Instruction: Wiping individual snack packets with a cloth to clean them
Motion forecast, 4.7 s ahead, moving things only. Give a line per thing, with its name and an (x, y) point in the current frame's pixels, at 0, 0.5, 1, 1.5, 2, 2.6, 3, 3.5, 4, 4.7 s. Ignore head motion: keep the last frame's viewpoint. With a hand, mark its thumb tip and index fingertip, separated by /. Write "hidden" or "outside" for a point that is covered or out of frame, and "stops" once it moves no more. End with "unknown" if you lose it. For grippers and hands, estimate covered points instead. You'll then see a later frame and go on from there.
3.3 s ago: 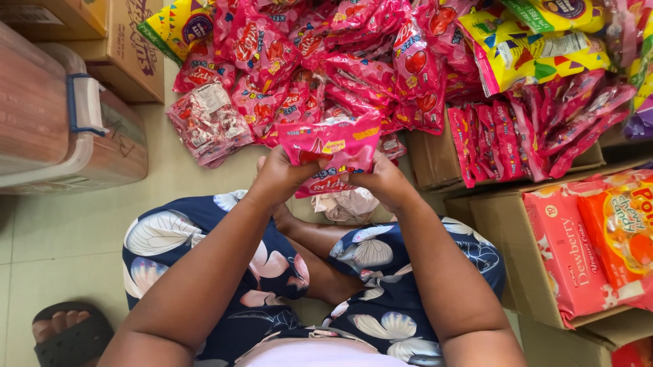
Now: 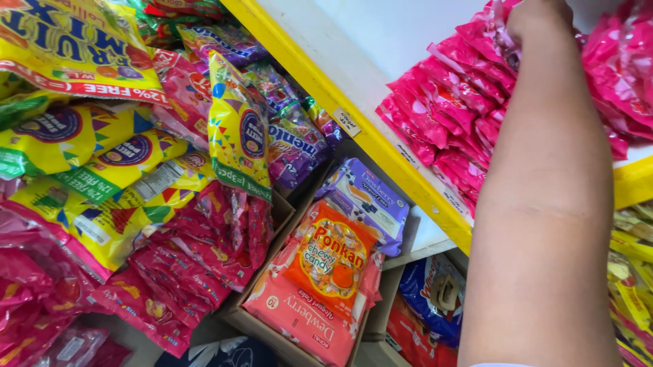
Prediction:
off-white cloth: hidden outside outside outside outside outside outside outside (147, 271) outside

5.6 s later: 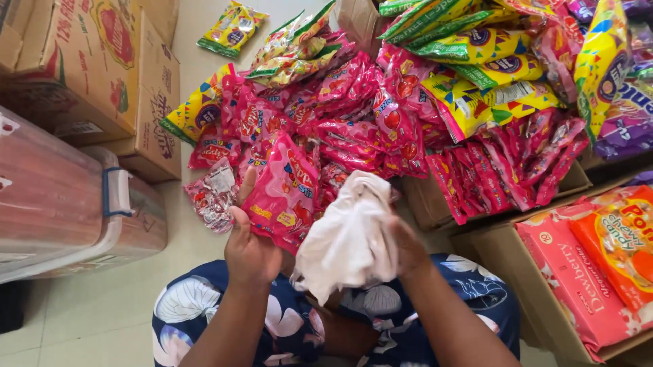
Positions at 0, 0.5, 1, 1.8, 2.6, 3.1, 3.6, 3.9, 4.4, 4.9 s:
pink Lipps Pop Stix packet: (283, 194) (337, 221) (329, 235) (328, 216) (319, 248) (321, 231) (318, 237) (311, 231) (325, 242) (318, 232)
off-white cloth: (349, 236) (365, 238) (369, 231) (341, 236) (342, 217) (362, 210) (344, 212) (335, 228) (352, 218) (351, 218)
left hand: (228, 205)/(247, 168) (275, 225)/(326, 202) (323, 216)/(327, 192) (298, 212)/(314, 200) (287, 212)/(299, 212) (293, 211)/(288, 208) (296, 218)/(278, 210) (298, 219)/(284, 211) (294, 221)/(289, 207) (290, 212)/(287, 211)
right hand: (399, 210)/(366, 200) (367, 223)/(366, 209) (354, 234)/(367, 198) (318, 255)/(317, 249) (344, 233)/(339, 214) (347, 212)/(364, 191) (336, 220)/(342, 206) (323, 245)/(330, 228) (345, 219)/(356, 202) (342, 208)/(350, 194)

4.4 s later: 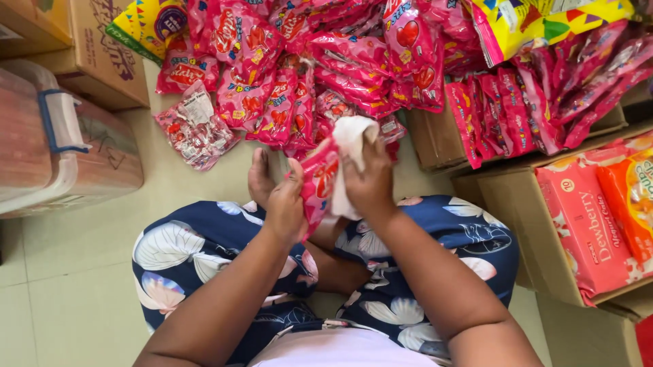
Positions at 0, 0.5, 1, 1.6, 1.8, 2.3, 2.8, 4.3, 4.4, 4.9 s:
pink Lipps Pop Stix packet: (318, 183) (310, 173) (294, 152) (296, 162) (312, 152) (293, 143) (298, 147) (261, 115) (261, 115) (271, 124)
off-white cloth: (350, 155) (347, 155) (316, 181) (346, 170) (350, 179) (368, 153) (345, 156) (326, 165) stops
left hand: (281, 160)/(274, 143) (275, 150)/(271, 148) (248, 143)/(275, 138) (233, 139)/(272, 124) (295, 144)/(273, 144) (272, 142)/(273, 136) (266, 146)/(276, 142) (229, 138)/(256, 116) (230, 138)/(256, 117) (243, 140)/(276, 122)
right hand: (342, 157)/(354, 136) (338, 143)/(347, 126) (301, 197)/(306, 185) (331, 154)/(341, 129) (338, 144)/(345, 129) (364, 131)/(386, 114) (334, 149)/(341, 138) (315, 184)/(314, 177) (318, 178)/(319, 169) (313, 179)/(315, 168)

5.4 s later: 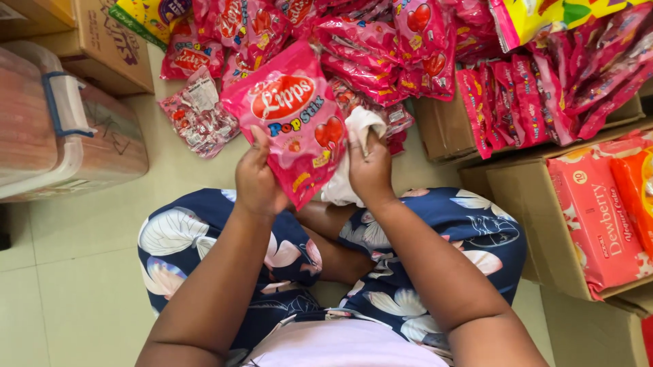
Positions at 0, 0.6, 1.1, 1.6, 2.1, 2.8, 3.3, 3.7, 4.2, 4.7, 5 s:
pink Lipps Pop Stix packet: (292, 120) (332, 161) (314, 142) (311, 133) (327, 154) (315, 182) (310, 149) (327, 175) (317, 173) (313, 172) (321, 172)
off-white cloth: (353, 151) (371, 145) (342, 153) (328, 166) (366, 152) (344, 167) (328, 170) (350, 145) (354, 148) (334, 165) (362, 146)
left hand: (252, 131)/(282, 120) (312, 161)/(305, 150) (311, 156)/(284, 136) (280, 147)/(293, 133) (312, 156)/(288, 138) (326, 144)/(329, 137) (296, 150)/(288, 129) (339, 169)/(342, 137) (292, 144)/(308, 121) (304, 146)/(317, 121) (300, 141)/(302, 125)
right hand: (353, 137)/(353, 126) (367, 126)/(371, 116) (338, 152)/(342, 139) (312, 180)/(319, 167) (371, 125)/(369, 127) (327, 168)/(331, 158) (305, 177)/(311, 166) (342, 155)/(348, 140) (350, 143)/(357, 130) (318, 177)/(324, 165) (363, 132)/(361, 127)

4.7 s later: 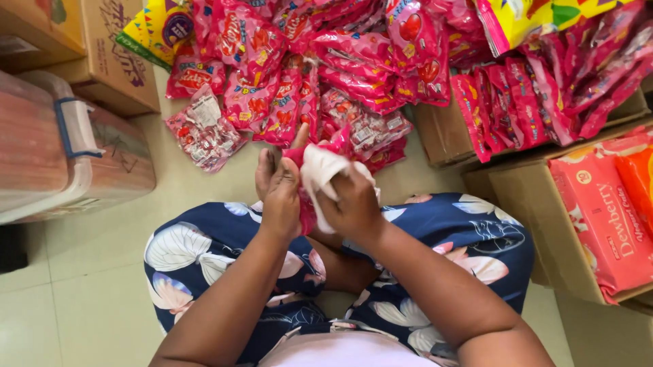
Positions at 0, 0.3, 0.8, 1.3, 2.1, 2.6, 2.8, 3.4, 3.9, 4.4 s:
pink Lipps Pop Stix packet: (304, 183) (313, 182) (312, 181) (310, 181) (309, 183) (294, 153) (290, 145) (313, 176) (320, 180) (314, 185)
off-white cloth: (326, 175) (355, 154) (352, 157) (347, 157) (369, 171) (348, 177) (346, 181) (343, 170) (354, 153) (340, 157)
left hand: (294, 158)/(306, 133) (290, 154)/(293, 137) (280, 159)/(305, 179) (283, 159)/(311, 178) (235, 138)/(276, 132) (274, 147)/(274, 152) (291, 154)/(278, 142) (333, 173)/(330, 145) (306, 173)/(320, 167) (261, 161)/(275, 165)
right hand: (311, 187)/(316, 176) (355, 141)/(353, 136) (347, 145)/(349, 133) (341, 154)/(342, 142) (350, 178)/(350, 149) (305, 205)/(317, 200) (298, 230)/(308, 223) (330, 170)/(329, 155) (345, 143)/(356, 128) (332, 158)/(335, 147)

